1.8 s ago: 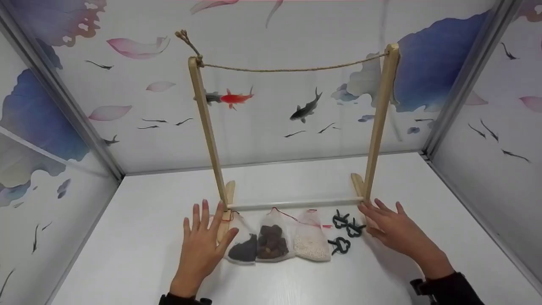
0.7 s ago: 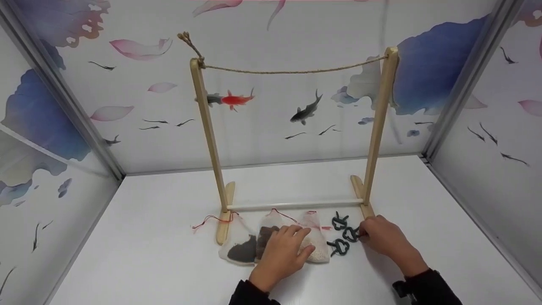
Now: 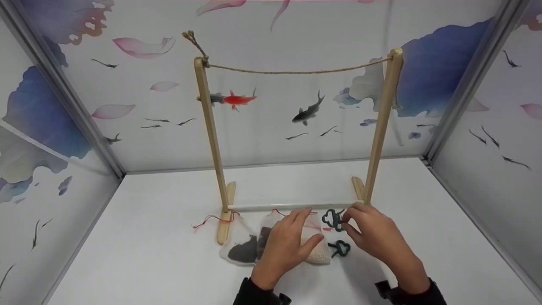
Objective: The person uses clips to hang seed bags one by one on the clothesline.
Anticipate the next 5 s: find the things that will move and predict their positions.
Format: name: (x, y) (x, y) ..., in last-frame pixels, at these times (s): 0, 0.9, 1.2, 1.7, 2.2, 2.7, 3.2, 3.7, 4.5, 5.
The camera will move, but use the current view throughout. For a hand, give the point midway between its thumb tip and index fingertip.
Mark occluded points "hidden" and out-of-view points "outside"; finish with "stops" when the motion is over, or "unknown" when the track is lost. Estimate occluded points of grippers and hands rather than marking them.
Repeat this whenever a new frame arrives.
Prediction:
dark green clip: (332, 219) (319, 228) (318, 229) (315, 224) (313, 223) (317, 224) (321, 223) (322, 222) (343, 202) (342, 202)
left hand: (321, 222) (325, 228) (324, 230) (321, 224) (319, 223) (321, 225) (323, 226) (322, 225) (300, 223) (302, 225)
right hand: (347, 225) (336, 234) (335, 235) (333, 229) (329, 229) (329, 225) (330, 225) (331, 222) (352, 205) (353, 206)

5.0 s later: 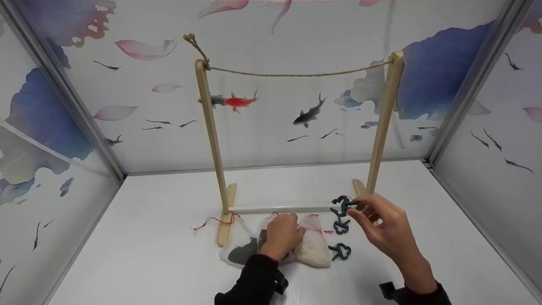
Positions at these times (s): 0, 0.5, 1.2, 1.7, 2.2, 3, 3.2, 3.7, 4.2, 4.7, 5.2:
mesh bag of pale seeds: (314, 245) (315, 245) (319, 247) (321, 235) (314, 219) (317, 168) (318, 153) (318, 134) (316, 129) (322, 124) (322, 117)
dark green clip: (343, 205) (343, 206) (343, 205) (342, 206) (354, 197) (371, 105) (371, 78) (368, 68) (363, 82) (356, 84) (356, 84)
left hand: (302, 228) (304, 231) (316, 225) (318, 217) (312, 202) (314, 150) (314, 134) (314, 114) (313, 110) (319, 104) (316, 97)
right hand: (353, 209) (354, 209) (354, 210) (355, 211) (367, 202) (385, 109) (386, 80) (379, 68) (372, 76) (369, 79) (367, 73)

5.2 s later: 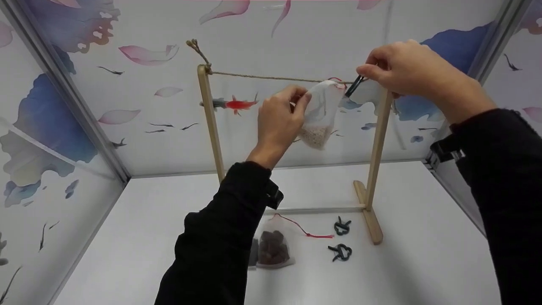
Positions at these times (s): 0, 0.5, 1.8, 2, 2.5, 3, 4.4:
mesh bag of pale seeds: (320, 118) (333, 123) stops
dark green clip: (354, 86) (348, 88) (340, 87) stops
left hand: (315, 99) (328, 102) (328, 117) (328, 118) (323, 120) (316, 127) (332, 228)
right hand: (364, 75) (358, 80) (340, 87) (340, 90) (348, 95) (363, 113) (345, 233)

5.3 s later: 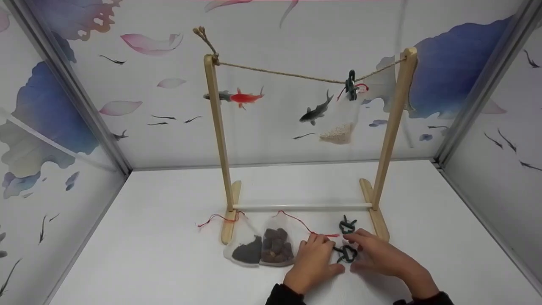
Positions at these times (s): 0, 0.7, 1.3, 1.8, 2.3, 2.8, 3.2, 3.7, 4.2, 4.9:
dark green clip: (346, 253) (347, 256) (345, 257) (344, 253) (344, 252) (341, 250) (341, 249) (338, 251) (296, 235) (258, 219)
left hand: (342, 257) (342, 257) (341, 258) (339, 254) (342, 249) (341, 246) (340, 243) (336, 244) (294, 230) (255, 214)
right hand: (349, 253) (350, 259) (348, 259) (348, 258) (348, 258) (346, 258) (344, 257) (341, 258) (330, 233) (306, 233)

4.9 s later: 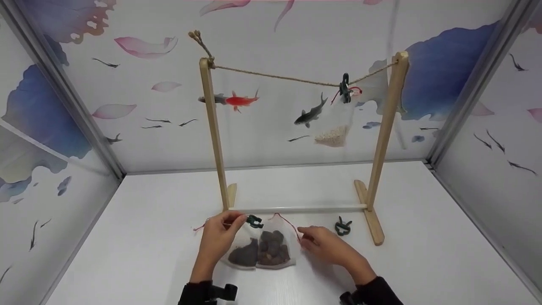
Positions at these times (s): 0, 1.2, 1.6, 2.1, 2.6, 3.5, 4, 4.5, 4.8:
mesh bag of large brown seeds: (274, 246) (274, 246) (274, 246) (274, 246) (274, 246) (274, 247) (277, 242) (291, 216) (300, 196)
dark green clip: (254, 221) (256, 223) (256, 222) (256, 223) (256, 223) (257, 223) (254, 220) (254, 198) (260, 168)
left hand: (251, 216) (253, 218) (253, 218) (253, 218) (253, 218) (253, 218) (251, 216) (252, 196) (259, 167)
right hand: (302, 235) (298, 242) (294, 237) (290, 227) (287, 231) (284, 235) (285, 225) (289, 204) (299, 179)

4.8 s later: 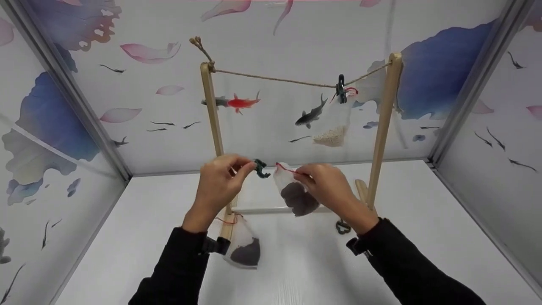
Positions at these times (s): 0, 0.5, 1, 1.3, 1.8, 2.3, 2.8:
mesh bag of large brown seeds: (296, 193) (300, 154) (303, 129) (303, 118) (302, 119) (301, 120) (299, 127)
dark green clip: (260, 168) (277, 122) (287, 90) (291, 83) stops
left hand: (259, 166) (278, 120) (290, 90) (295, 81) (300, 80) (299, 79) (300, 85)
right hand: (298, 178) (302, 136) (309, 107) (310, 100) (309, 96) (307, 96) (307, 103)

